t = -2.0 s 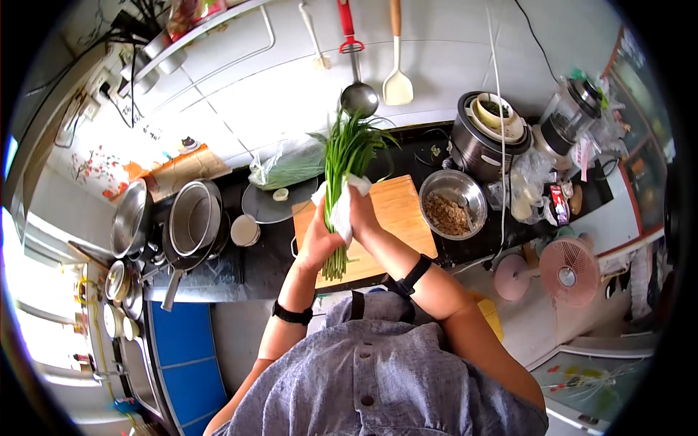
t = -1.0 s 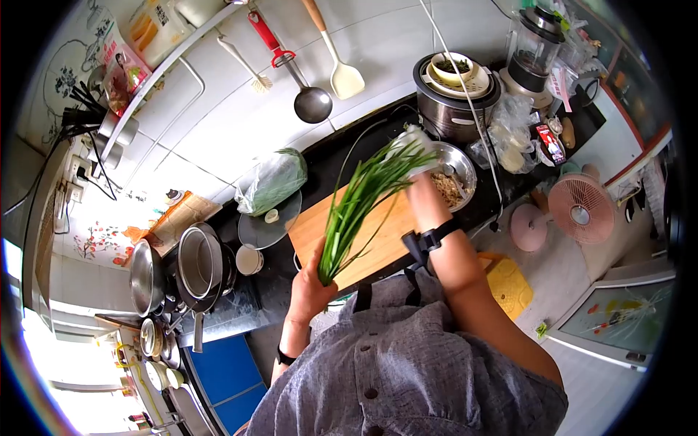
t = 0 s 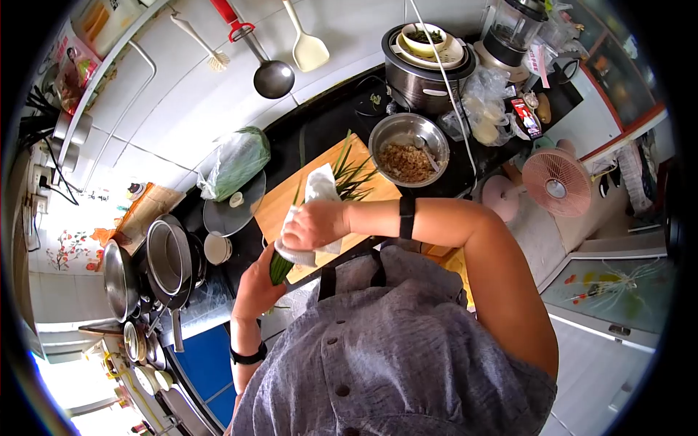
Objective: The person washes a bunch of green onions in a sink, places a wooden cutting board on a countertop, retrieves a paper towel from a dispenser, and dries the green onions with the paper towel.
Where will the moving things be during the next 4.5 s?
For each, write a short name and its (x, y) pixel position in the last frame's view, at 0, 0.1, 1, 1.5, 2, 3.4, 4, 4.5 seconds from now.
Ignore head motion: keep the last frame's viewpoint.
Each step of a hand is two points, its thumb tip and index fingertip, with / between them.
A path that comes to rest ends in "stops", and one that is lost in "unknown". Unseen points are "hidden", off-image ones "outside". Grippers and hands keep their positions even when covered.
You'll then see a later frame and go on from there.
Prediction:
bunch of green onions: (300, 227) (295, 229) (289, 229) (286, 244) (286, 238) (205, 205) (245, 175) (235, 208)
white paper towel: (314, 209) (319, 203) (297, 208) (316, 198) (349, 169) (344, 189) (302, 185) (330, 174)
left hand: (282, 282)/(275, 241) (280, 282)/(274, 241) (279, 253)/(267, 238) (274, 280)/(270, 250) (257, 291)/(255, 261) (218, 200)/(210, 184) (271, 183)/(269, 162) (243, 198)/(239, 180)
right hand: (297, 237)/(297, 231) (303, 227)/(304, 222) (286, 242)/(254, 221) (297, 222)/(299, 215) (333, 180)/(337, 176) (322, 193)/(314, 166) (299, 205)/(292, 181) (305, 195)/(301, 164)

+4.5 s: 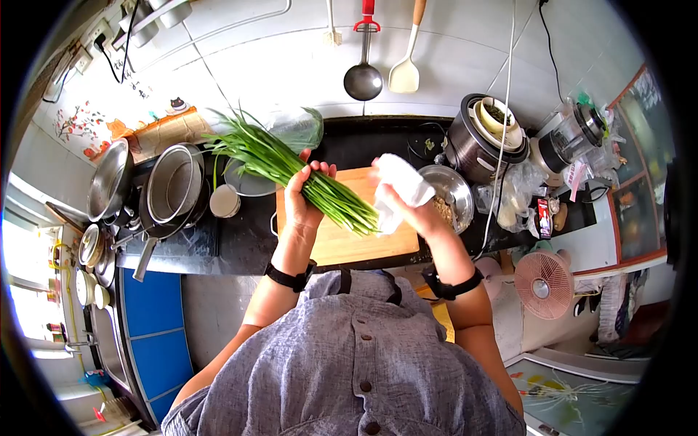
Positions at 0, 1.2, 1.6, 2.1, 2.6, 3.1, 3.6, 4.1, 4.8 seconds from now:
bunch of green onions: (294, 174) (295, 178) (317, 191) (333, 211) (313, 195) (318, 198) (308, 197) (284, 188) (226, 198)
white paper towel: (399, 190) (417, 188) (358, 207) (367, 232) (420, 197) (372, 229) (367, 220) (422, 216) (388, 240)
left hand: (310, 169)/(309, 152) (307, 172)/(305, 160) (326, 192)/(332, 165) (343, 203)/(343, 195) (331, 186)/(327, 180) (329, 190)/(326, 186) (310, 185)/(308, 181) (281, 172)/(281, 166) (230, 189)/(228, 181)
right hand: (372, 196)/(377, 169) (386, 202)/(388, 182) (349, 211)/(354, 201) (371, 229)/(370, 210) (399, 212)/(408, 181) (345, 231)/(350, 221) (344, 227)/(348, 217) (409, 222)/(417, 193) (391, 216)/(374, 225)

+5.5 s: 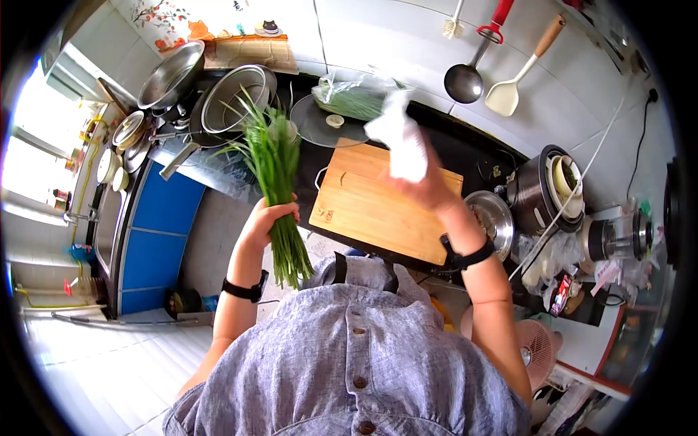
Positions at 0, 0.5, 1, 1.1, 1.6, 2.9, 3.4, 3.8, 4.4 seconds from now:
bunch of green onions: (279, 191) (337, 219) (331, 208) (319, 189) (301, 146) (343, 165) (365, 157) (335, 152) (365, 171)
white paper towel: (399, 136) (366, 193) (407, 181) (445, 161) (336, 162) (409, 218) (431, 206) (437, 189) (421, 210)
left hand: (296, 206)/(296, 199) (335, 239)/(338, 225) (315, 228)/(322, 209) (298, 217)/(303, 201) (314, 152)/(319, 130) (355, 159)/(356, 157) (362, 146)/(373, 156) (344, 141)/(345, 138) (372, 161)/(376, 160)
right hand: (390, 182)/(393, 136) (348, 211)/(350, 205) (404, 182)/(410, 181) (432, 167)/(441, 164) (330, 174)/(338, 153) (365, 209)/(375, 200) (365, 197)/(378, 189) (413, 192)/(423, 171) (404, 211)/(409, 208)

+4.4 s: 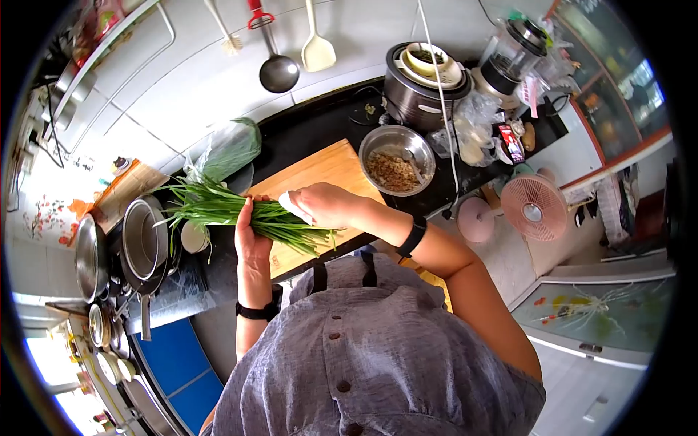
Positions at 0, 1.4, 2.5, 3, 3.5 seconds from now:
bunch of green onions: (249, 213) (229, 213) (243, 211) (215, 243) (199, 242)
white paper towel: (294, 206) (298, 206) (292, 209) (300, 111) (278, 138)
left hand: (248, 201)/(250, 197) (235, 197)/(237, 196) (237, 202)/(239, 196) (197, 234)/(197, 230) (224, 224)/(221, 220)
right hand: (301, 213)/(304, 207) (299, 226)/(296, 204) (273, 218)/(289, 224) (310, 128)/(303, 93) (255, 252)/(246, 231)

